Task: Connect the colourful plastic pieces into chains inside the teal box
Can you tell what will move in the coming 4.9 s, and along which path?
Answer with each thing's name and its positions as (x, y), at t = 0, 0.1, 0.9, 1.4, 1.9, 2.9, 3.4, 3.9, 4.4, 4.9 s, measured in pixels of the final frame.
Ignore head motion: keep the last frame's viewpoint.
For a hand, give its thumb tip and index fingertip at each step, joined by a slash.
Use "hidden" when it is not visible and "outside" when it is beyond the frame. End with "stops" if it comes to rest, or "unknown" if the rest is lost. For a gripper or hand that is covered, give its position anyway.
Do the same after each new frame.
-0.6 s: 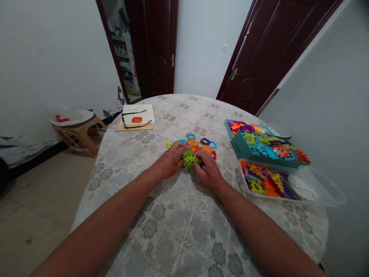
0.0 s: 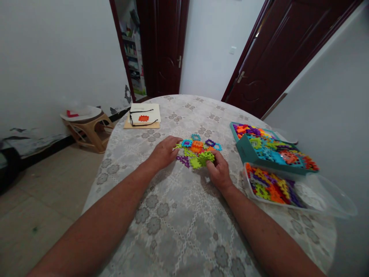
stack of lime green plastic pieces: (205, 158) (206, 159) (192, 166) (190, 171) (190, 171) (191, 168) (192, 168) (193, 169) (192, 167) (205, 162)
red plastic frame piece: (218, 156) (218, 156) (218, 156) (218, 156) (218, 156) (218, 156) (213, 154) (220, 153) (193, 161) hidden
left hand: (178, 149)/(185, 142) (181, 152)/(187, 147) (185, 170)/(189, 168) (182, 173)/(189, 168) (185, 172)/(188, 170) (188, 173)/(194, 167) (190, 173)/(193, 167) (190, 172)/(193, 166) (189, 170)/(194, 157) (193, 167)/(197, 151)
right hand: (208, 161)/(206, 156) (208, 162)/(206, 158) (196, 169)/(197, 168) (200, 166)/(201, 169) (206, 161)/(203, 156) (200, 165)/(195, 161) (212, 158)/(212, 149) (220, 154)/(219, 154) (197, 165)/(191, 162) (203, 169)/(200, 151)

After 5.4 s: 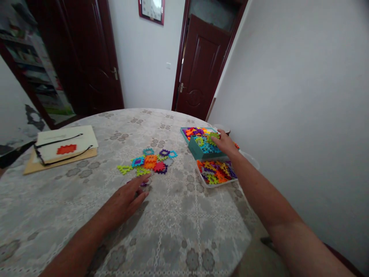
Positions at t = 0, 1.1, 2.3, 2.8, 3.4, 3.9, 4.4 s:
stack of lime green plastic pieces: (214, 137) hidden (204, 143) stops
bunch of red and purple plastic pieces: (160, 167) (160, 167) (159, 171) (143, 186) (146, 191) (149, 195) (147, 192)
left hand: (147, 191)/(152, 176) (140, 187)/(146, 181) (135, 185)/(139, 181) (135, 188)/(138, 191) (142, 192)/(144, 188) (146, 197)/(145, 195) (143, 197)/(147, 193)

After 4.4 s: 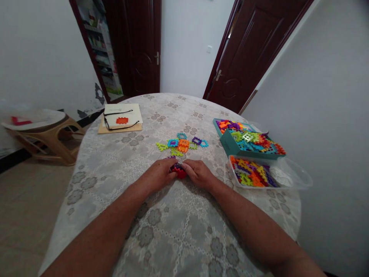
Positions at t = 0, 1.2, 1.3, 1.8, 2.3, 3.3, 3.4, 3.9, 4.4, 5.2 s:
blue plastic square piece: (173, 143) (178, 143) (183, 148) (180, 170) (179, 169) (178, 168) (179, 168) (179, 169) (177, 166) (179, 170)
orange plastic square piece: (184, 143) (184, 143) (184, 143) (184, 143) (184, 143) (184, 143) (184, 143) (186, 147) (177, 161) (179, 168)
left hand: (175, 174)/(179, 171) (178, 177)/(178, 175) (178, 177)/(178, 174) (178, 177)/(179, 173) (177, 176)/(179, 172) (178, 173)/(177, 172) (178, 173)/(177, 172) (178, 175)/(178, 172) (176, 174)/(180, 163) (180, 176)/(177, 171)
right hand: (182, 166)/(185, 175) (183, 146)/(182, 147) (188, 150)/(187, 149) (186, 165)/(179, 165) (173, 156)/(167, 152) (201, 138)/(199, 135) (192, 144)/(189, 141) (190, 149)/(186, 146) (185, 162)/(183, 162) (188, 156)/(187, 156)

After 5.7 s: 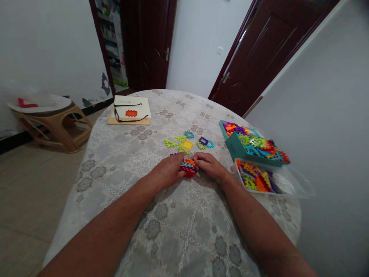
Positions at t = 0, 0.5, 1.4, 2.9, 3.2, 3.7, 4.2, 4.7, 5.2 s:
bunch of red and purple plastic pieces: (189, 168) (186, 165) (267, 146) (268, 169) (270, 169) (272, 167) (275, 165) (264, 148) (264, 150)
left hand: (184, 173)/(190, 159) (186, 170)/(188, 160) (185, 170)/(187, 163) (185, 172)/(186, 165) (185, 172)/(185, 164) (185, 173)/(186, 165) stops
right hand: (194, 162)/(196, 166) (188, 173)/(182, 161) (270, 147)/(268, 142) (278, 157)/(276, 156) (263, 164)/(266, 164) (263, 167)/(264, 165) (274, 161)/(273, 162) (260, 154)/(255, 152) (234, 159)/(230, 154)

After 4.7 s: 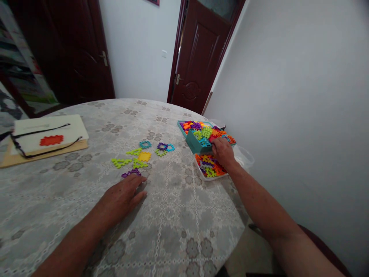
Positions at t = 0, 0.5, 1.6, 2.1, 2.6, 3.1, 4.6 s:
purple plastic frame piece: (163, 146) (163, 146) (159, 161) (157, 162) (148, 165) (143, 171) (111, 169)
light blue plastic frame piece: (170, 148) (170, 148) hidden (155, 178) (140, 177) (133, 171) (109, 169)
lime green plastic frame piece: (161, 152) (161, 152) (153, 170) (148, 180) stops
left hand: (144, 192)/(146, 182) (143, 194)/(147, 184) (141, 192)/(145, 180) (145, 190)/(147, 178) (140, 182)/(138, 184) (134, 175)/(131, 176) (113, 167)/(113, 163)
right hand: (213, 145)/(210, 144) (190, 158)/(187, 155) (154, 163)/(159, 161) (149, 163)/(152, 168) (144, 163)/(142, 169) (142, 168)/(143, 165) unknown

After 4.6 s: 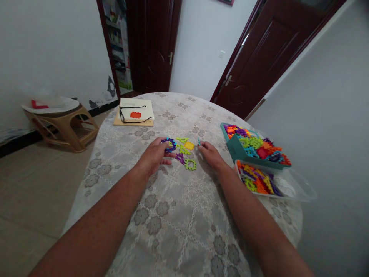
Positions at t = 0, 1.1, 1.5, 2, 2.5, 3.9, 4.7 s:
purple plastic frame piece: (170, 145) (163, 146) (167, 151) (186, 156) (188, 156) hidden hidden
light blue plastic frame piece: (170, 144) (163, 144) (168, 150) (185, 157) (187, 156) hidden hidden
teal plastic frame piece: hidden (162, 141) (168, 149) (187, 158) (190, 157) hidden hidden
yellow plastic square piece: (189, 145) (189, 145) (197, 149) (185, 163) (186, 161) hidden hidden
left hand: (173, 143)/(172, 140) (166, 146)/(164, 135) (172, 144)/(171, 143) (188, 165)/(192, 157) (190, 165)/(192, 153) (181, 151)/(179, 148) (174, 152)/(174, 146)

